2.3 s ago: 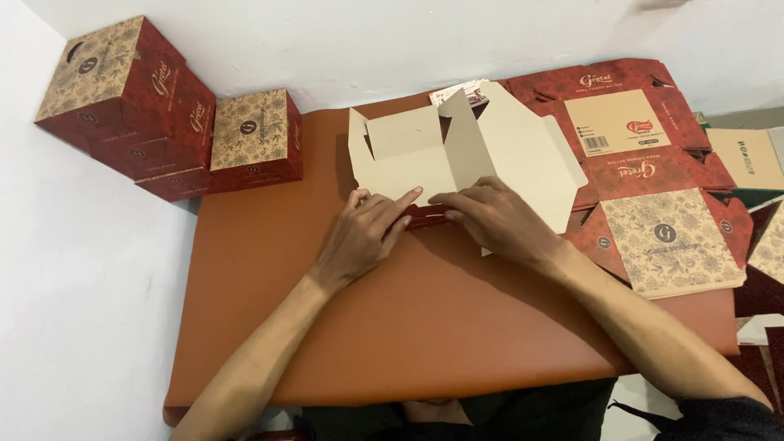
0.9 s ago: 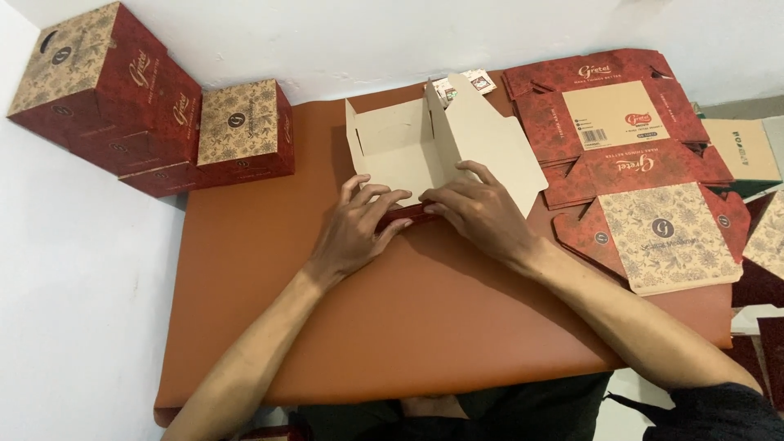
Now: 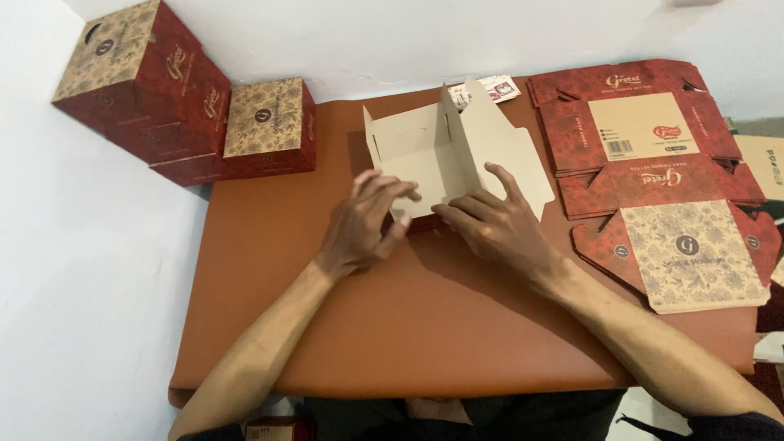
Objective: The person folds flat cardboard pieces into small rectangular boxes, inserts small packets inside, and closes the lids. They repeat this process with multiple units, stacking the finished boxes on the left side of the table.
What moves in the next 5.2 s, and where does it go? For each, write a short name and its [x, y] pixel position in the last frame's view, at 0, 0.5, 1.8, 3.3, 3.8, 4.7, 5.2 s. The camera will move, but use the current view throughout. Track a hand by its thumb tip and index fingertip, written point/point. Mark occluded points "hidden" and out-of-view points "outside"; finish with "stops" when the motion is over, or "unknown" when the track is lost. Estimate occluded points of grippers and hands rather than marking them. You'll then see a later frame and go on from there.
red and tan patterned cardboard box: [435, 165] [439, 168] [444, 209] [426, 190] [417, 192] [426, 185] [422, 181]
left hand: [412, 216]/[416, 185] [357, 184]/[382, 148] [353, 197]/[371, 168] [421, 222]/[427, 196] [424, 239]/[429, 186] [419, 232]/[443, 230] [420, 249]/[416, 243]
right hand: [446, 216]/[441, 211] [451, 220]/[448, 217] [450, 283]/[462, 267] [461, 221]/[482, 225] [450, 228]/[465, 223] [455, 220]/[463, 202] [455, 233]/[466, 210]

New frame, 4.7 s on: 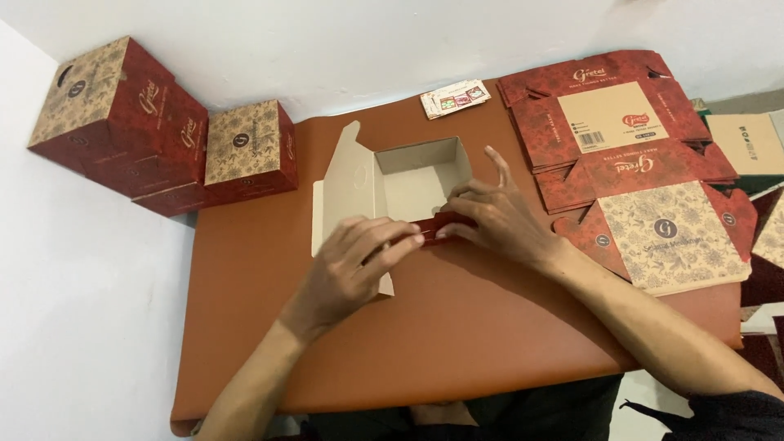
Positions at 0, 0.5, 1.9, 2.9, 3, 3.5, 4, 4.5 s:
red and tan patterned cardboard box: [404, 196] [402, 191] [409, 195] [403, 212] stops
small white printed packet: hidden hidden hidden [452, 98] [452, 98] [446, 100] [452, 108] [376, 223]
left hand: [398, 243]/[421, 239] [405, 258]/[400, 253] [406, 242]/[417, 242] [356, 213]/[360, 231] [354, 213]/[360, 231] [351, 215]/[362, 232] [353, 217]/[367, 231] [312, 192]/[308, 174]
right hand: [438, 227]/[444, 208] [439, 239]/[448, 216] [442, 266]/[431, 219] [495, 132]/[485, 111] [496, 121]/[479, 96] [479, 97]/[473, 97] [461, 101]/[459, 96] [446, 150]/[444, 122]

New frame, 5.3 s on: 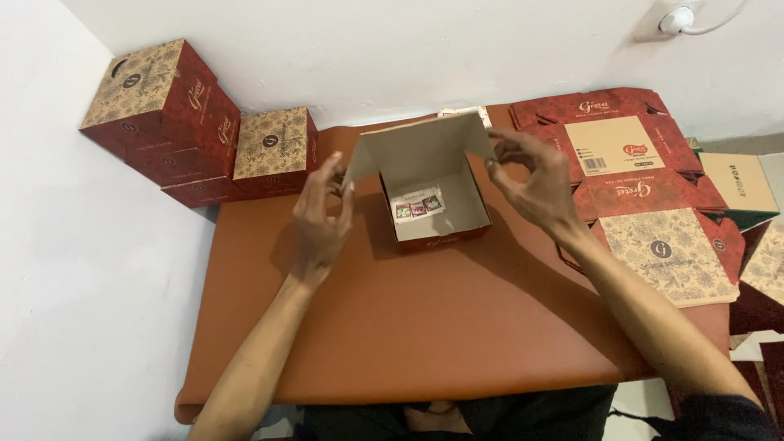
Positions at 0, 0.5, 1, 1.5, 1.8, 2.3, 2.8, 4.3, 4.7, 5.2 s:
red and tan patterned cardboard box: [428, 194] [435, 201] [431, 201] [433, 202] [430, 200] [431, 198] [428, 197] [261, 115] stops
left hand: [348, 184]/[334, 155] [387, 210]/[372, 167] [385, 221]/[386, 181] [396, 236]/[406, 201] [398, 228]/[409, 216] [404, 242]/[409, 223] [413, 252]/[390, 172] [341, 184]/[334, 160] stops
right hand: [487, 162]/[489, 132] [480, 190]/[491, 141] [480, 198]/[471, 172] [475, 224]/[453, 197] [457, 216]/[445, 208] [450, 240]/[442, 214] [450, 226]/[440, 220] [463, 201]/[457, 186] [522, 181]/[556, 148] [581, 158]/[596, 185]

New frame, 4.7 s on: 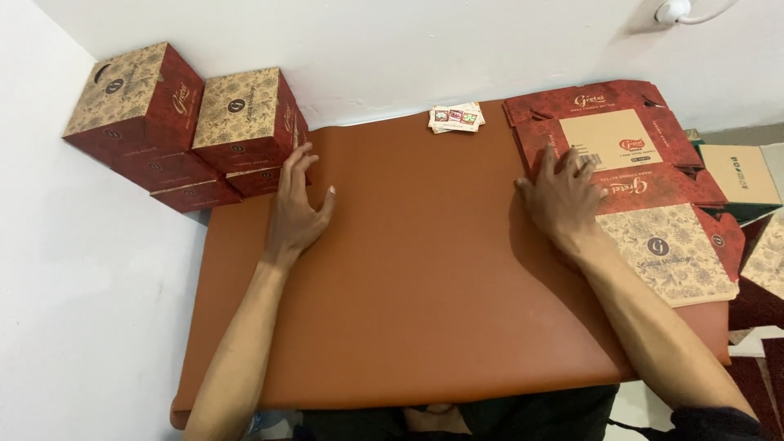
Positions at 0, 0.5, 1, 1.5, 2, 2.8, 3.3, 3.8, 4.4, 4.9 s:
flat die-cut cardboard box blank: [628, 187] [630, 184] [628, 185] [628, 185] [631, 187] [629, 183] [623, 185] [626, 180] [582, 161] [457, 171]
left hand: [330, 190]/[318, 158] [330, 189]/[320, 160] [332, 189]/[322, 163] [333, 191]/[323, 165] [335, 193]/[325, 166] [333, 193]/[324, 166] [332, 194]/[325, 168] [331, 194]/[325, 169] [339, 194]/[331, 169] [314, 212]/[347, 165]
right hand: [517, 179]/[551, 144] [576, 155]/[592, 182] [529, 199]/[557, 171] [674, 120]/[731, 107] [669, 144]/[722, 175] [662, 132]/[704, 143] [555, 152]/[580, 123] [556, 143]/[565, 167] [651, 94]/[642, 127] [559, 117]/[527, 124]

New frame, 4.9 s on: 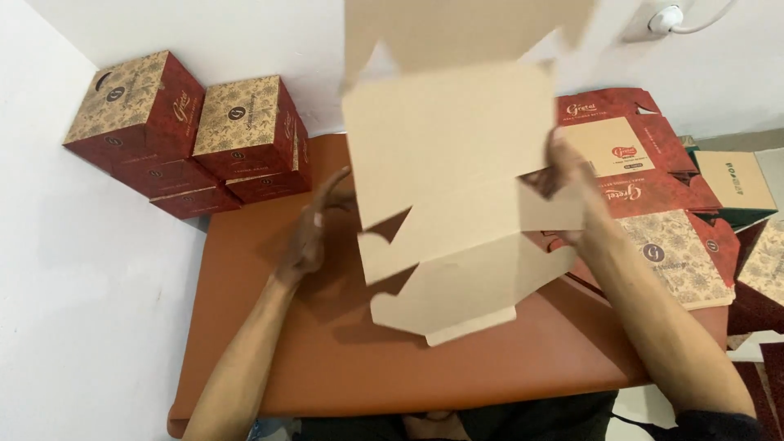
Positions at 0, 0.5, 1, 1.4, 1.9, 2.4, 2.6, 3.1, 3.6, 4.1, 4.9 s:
flat die-cut cardboard box blank: [453, 178] [414, 220] [425, 221] [428, 217] [420, 209] [421, 210] [421, 210] [420, 210] [421, 215] [422, 218] [424, 222]
left hand: [311, 217]/[345, 171] [348, 208]/[334, 181] [375, 236]/[346, 168] [373, 235]/[365, 198] [365, 225]/[359, 193] stops
right hand: [552, 124]/[522, 131] [483, 179]/[477, 176] [481, 202]/[488, 166] [490, 195]/[507, 171] [529, 197]/[539, 167] [489, 210]/[497, 205] [474, 205]/[478, 192] [476, 200]/[488, 185] [455, 214]/[449, 207] [431, 245]/[423, 240] [426, 257]/[426, 255]

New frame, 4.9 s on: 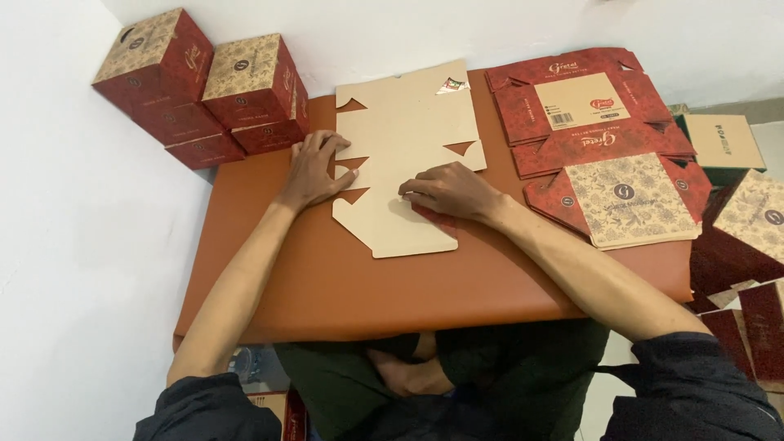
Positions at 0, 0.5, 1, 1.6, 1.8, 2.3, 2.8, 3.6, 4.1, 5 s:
flat die-cut cardboard box blank: [407, 159] [410, 159] [405, 159] [405, 156] [405, 157] [402, 157] [399, 151] stops
left hand: [356, 175]/[349, 146] [356, 174]/[349, 146] [354, 172]/[347, 146] [351, 174]/[346, 145] [351, 177]/[347, 145] [352, 177]/[355, 146] [359, 176]/[365, 159] [383, 210]/[390, 192] [368, 221]/[366, 211] [375, 217]/[383, 173]
right hand: [409, 194]/[409, 193] [406, 235]/[403, 236] [433, 410]/[431, 387] [389, 407]/[372, 404] [381, 408]/[367, 404] [434, 237]/[424, 232] [432, 198]/[420, 191] [400, 220]/[405, 196] [400, 224]/[385, 197] [431, 205]/[405, 177]

